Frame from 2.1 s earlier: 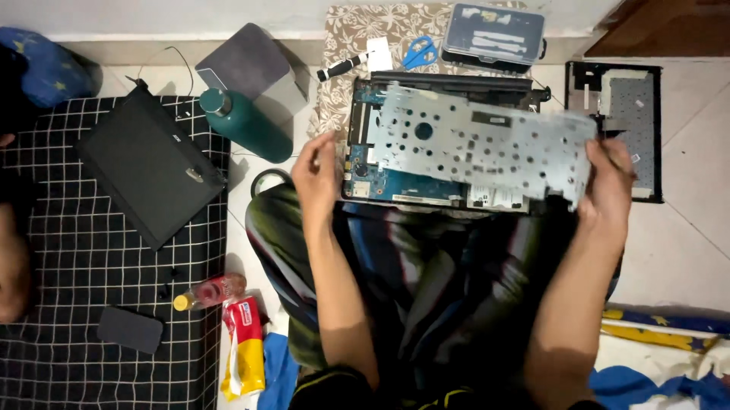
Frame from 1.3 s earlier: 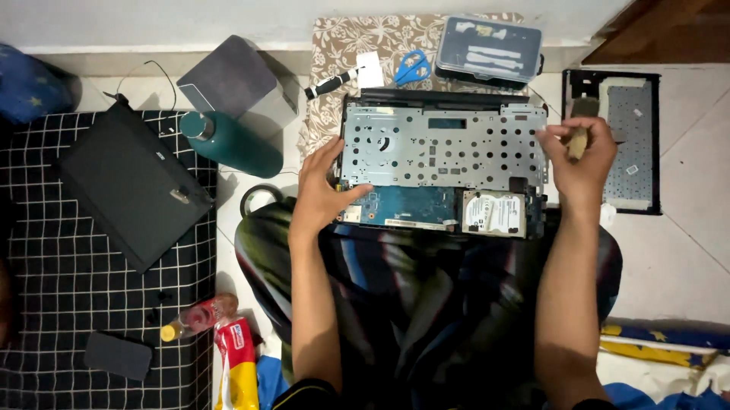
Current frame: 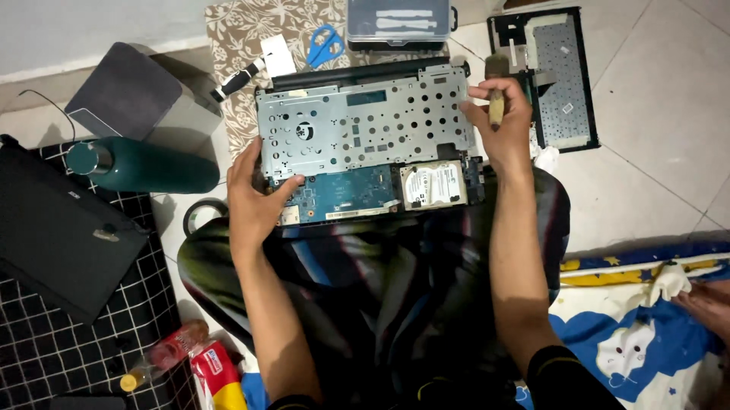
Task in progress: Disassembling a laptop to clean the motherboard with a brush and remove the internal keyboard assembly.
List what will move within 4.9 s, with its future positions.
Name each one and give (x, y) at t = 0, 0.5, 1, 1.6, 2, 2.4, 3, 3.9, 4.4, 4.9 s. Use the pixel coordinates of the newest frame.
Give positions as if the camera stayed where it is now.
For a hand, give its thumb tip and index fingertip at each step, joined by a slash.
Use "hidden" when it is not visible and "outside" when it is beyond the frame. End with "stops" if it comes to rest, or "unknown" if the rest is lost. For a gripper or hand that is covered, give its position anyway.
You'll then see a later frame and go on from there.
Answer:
perforated silver metal plate: (365, 123) (364, 123) (366, 118) (372, 115) (409, 118) (404, 143) (378, 127) (373, 122) (363, 123) (360, 122)
wooden-handled paintbrush: (496, 91) (495, 95) (497, 85) (509, 82) (642, 110) (597, 143) (501, 74) (489, 76) stops
left hand: (302, 181)/(255, 139) (300, 179)/(256, 140) (298, 176)/(258, 138) (294, 175)/(261, 139) (382, 198)/(331, 116) (391, 174)/(393, 182) (379, 149)/(390, 141) (277, 187)/(254, 160) (277, 188)/(271, 173) (278, 185)/(273, 173)
right hand: (462, 100)/(482, 86) (464, 101)/(479, 90) (465, 96)/(480, 84) (482, 87)/(501, 81) (568, 108)/(620, 116) (510, 140)/(568, 130) (464, 90)/(486, 70) (453, 90)/(473, 72) (449, 94)/(464, 74) (446, 95)/(469, 75)

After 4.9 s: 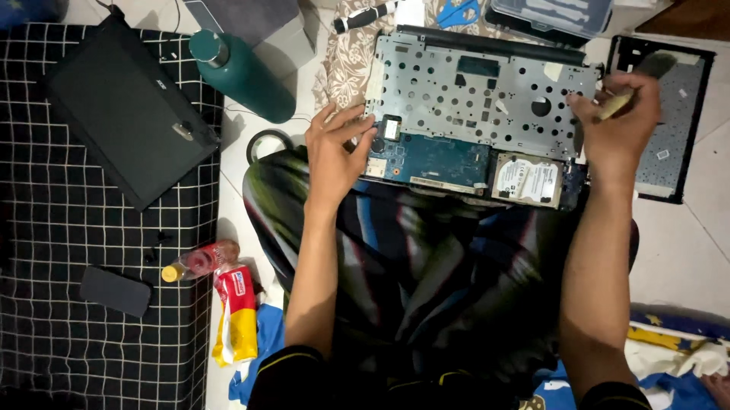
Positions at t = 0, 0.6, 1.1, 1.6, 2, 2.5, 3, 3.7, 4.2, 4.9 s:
perforated silver metal plate: (479, 96) (480, 96) (486, 93) (489, 90) (483, 89) (482, 87) (485, 87) (497, 87) stops
wooden-handled paintbrush: (631, 90) (632, 92) (631, 105) (634, 100) (636, 98) (634, 98) (640, 91) (633, 93) (629, 98) (629, 91)
left hand: (374, 133)/(374, 120) (375, 127)/(377, 117) (384, 127)/(381, 116) (380, 127)/(376, 114) (373, 129)/(366, 122) (375, 131)/(369, 121) (375, 131)/(369, 125) (390, 118)/(388, 108) (439, 79)/(435, 45) (435, 76)/(433, 45)
right hand: (574, 95)/(613, 80) (581, 96)/(614, 83) (589, 109)/(613, 99) (594, 103)/(617, 97) (593, 102)/(621, 97) (591, 101)/(616, 97) (595, 96)/(620, 88) (592, 96)/(609, 92) (587, 98)/(606, 90) (586, 95)/(604, 89)

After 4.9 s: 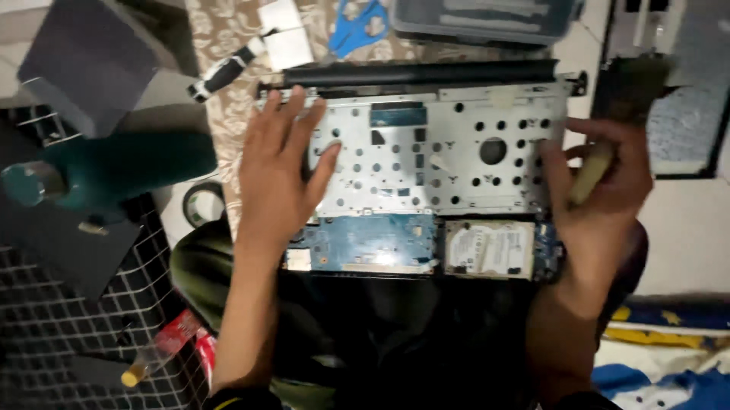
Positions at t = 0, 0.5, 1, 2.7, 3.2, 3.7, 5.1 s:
perforated silver metal plate: (417, 150) (418, 157) (428, 154) (403, 159) (403, 165) (427, 149) (419, 150)
wooden-handled paintbrush: (614, 134) (605, 161) hidden hidden hidden hidden (601, 177)
left hand: (336, 147)/(322, 106) (264, 160)/(263, 133) (277, 190)/(272, 159) (266, 203)/(261, 180) (272, 207)/(264, 183) (277, 212)/(261, 185) (288, 221)/(267, 191)
right hand: (552, 140)/(577, 132) (546, 146)/(581, 141) (564, 150)/(580, 139) unknown

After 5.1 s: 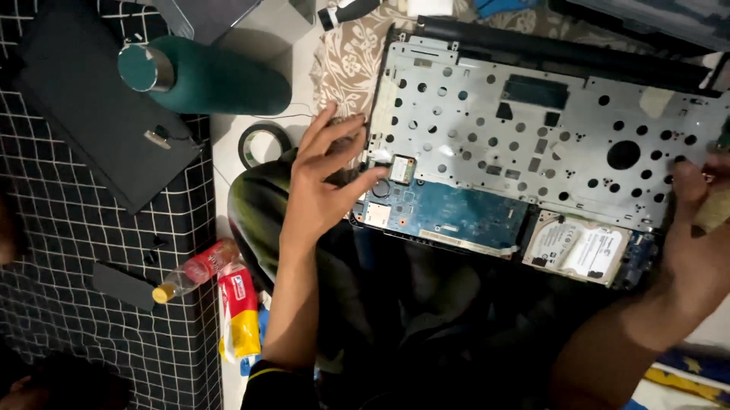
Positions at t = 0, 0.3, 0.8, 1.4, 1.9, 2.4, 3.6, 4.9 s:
wooden-handled paintbrush: (716, 200) (720, 197) outside outside outside outside outside outside
left hand: (384, 171)/(373, 136) (385, 177)/(375, 151) (381, 175)/(378, 162) (384, 169)/(377, 163) (383, 172)/(375, 168) (380, 173)/(373, 168) (381, 175)/(378, 160) (384, 161)/(380, 129)
right hand: (689, 167)/(707, 158) (684, 164)/(712, 156) (687, 163)/(716, 157) (685, 159)/(729, 164) (701, 168)/outside (692, 164)/(729, 164) (680, 167)/(728, 166) (680, 164)/(717, 147)

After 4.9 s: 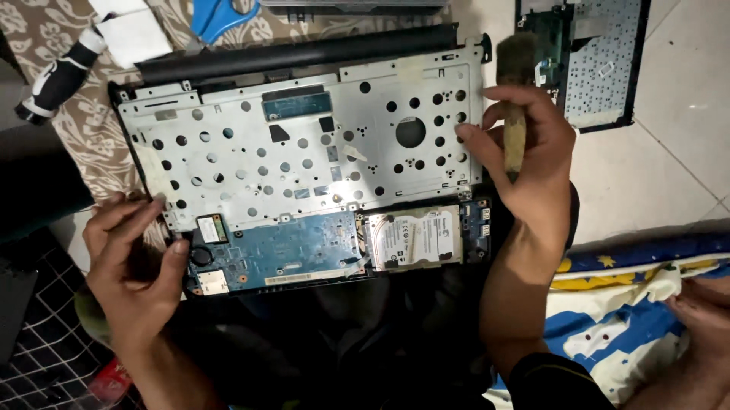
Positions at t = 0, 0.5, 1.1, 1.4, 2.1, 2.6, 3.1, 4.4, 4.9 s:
perforated silver metal plate: (310, 139) (309, 135) (311, 135) (313, 136) (310, 139) (321, 137) (321, 141) (336, 143) (339, 143)
wooden-handled paintbrush: (516, 107) (513, 106) (511, 110) (517, 112) (520, 117) (525, 119) (528, 127) (527, 127) (524, 105)
left hand: (180, 235)/(158, 204) (355, 163)/(345, 122) (442, 111)/(440, 55) (457, 143)/(443, 44) (441, 214)/(451, 76) (418, 177)/(416, 82) (245, 250)/(150, 185) (234, 236)/(122, 187) (235, 243)/(121, 192)
right hand: (462, 129)/(484, 102) (461, 129)/(481, 90) (462, 132)/(483, 88) (470, 130)/(490, 89) (467, 138)/(485, 98) (471, 135)/(492, 110) (480, 136)/(498, 120) (474, 126)/(499, 97) (486, 118)/(496, 97)

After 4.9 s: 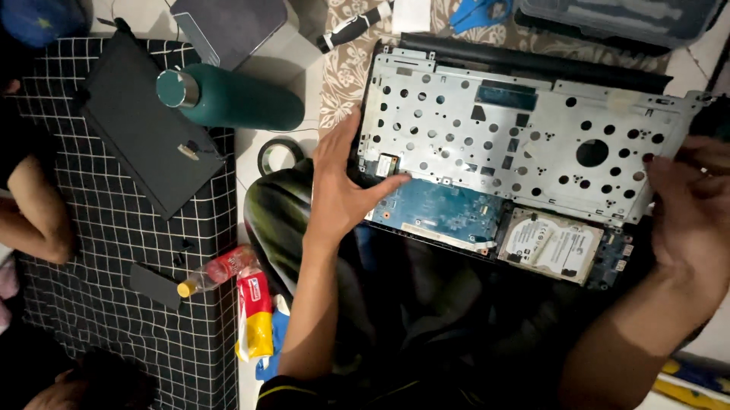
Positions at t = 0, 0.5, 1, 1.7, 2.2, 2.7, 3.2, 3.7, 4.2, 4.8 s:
perforated silver metal plate: (518, 134) (508, 139) (513, 138) (512, 134) (514, 130) (507, 131) (492, 136) (500, 129) (521, 121) (508, 132)
wooden-handled paintbrush: (705, 159) (709, 163) (702, 172) (707, 180) (640, 216) (516, 222) (658, 239) (705, 214) (710, 220) (715, 227)
left hand: (407, 179)/(359, 110) (395, 175)/(358, 113) (378, 163)/(364, 116) (376, 157)/(370, 134) (377, 156)/(371, 135) (376, 158)/(368, 136) (364, 167)/(364, 147) (355, 179)/(350, 156) (356, 174)/(356, 164) (356, 174)/(347, 164)
right hand: (656, 162)/(675, 146) (650, 159)/(671, 142) (653, 165)/(680, 149) (638, 163)/(684, 163) (691, 253)/(620, 195) (512, 199)/(486, 198) (622, 292)/(638, 257) (663, 215)/(667, 205) (684, 195)/(702, 199) (656, 208)/(686, 193)

